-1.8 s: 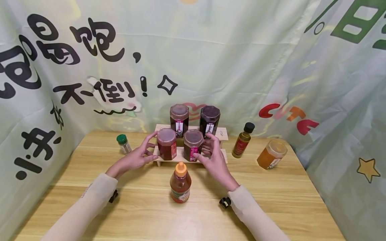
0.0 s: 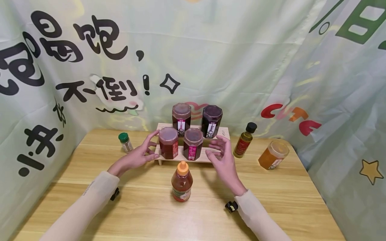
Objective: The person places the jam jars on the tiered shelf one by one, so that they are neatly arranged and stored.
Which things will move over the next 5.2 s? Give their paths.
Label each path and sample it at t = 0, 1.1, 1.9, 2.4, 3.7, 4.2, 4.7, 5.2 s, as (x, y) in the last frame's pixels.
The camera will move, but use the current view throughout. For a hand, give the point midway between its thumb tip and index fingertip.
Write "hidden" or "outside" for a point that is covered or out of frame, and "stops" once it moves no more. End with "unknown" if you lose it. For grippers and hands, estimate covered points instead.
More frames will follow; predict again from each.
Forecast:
orange jam jar: (274, 155) (274, 155) (274, 155) (274, 155) (266, 163) (253, 162) (240, 157) (227, 151)
right hand: (215, 144) (266, 144) (284, 148) (283, 152) (274, 158) (260, 158) (246, 153) (232, 147)

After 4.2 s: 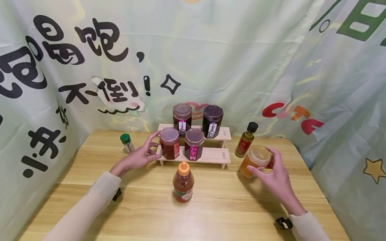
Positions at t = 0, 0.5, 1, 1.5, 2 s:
orange jam jar: (255, 162) (241, 157) (228, 151) (223, 148) (222, 147)
right hand: (261, 158) (247, 152) (233, 147) (228, 145) (227, 143)

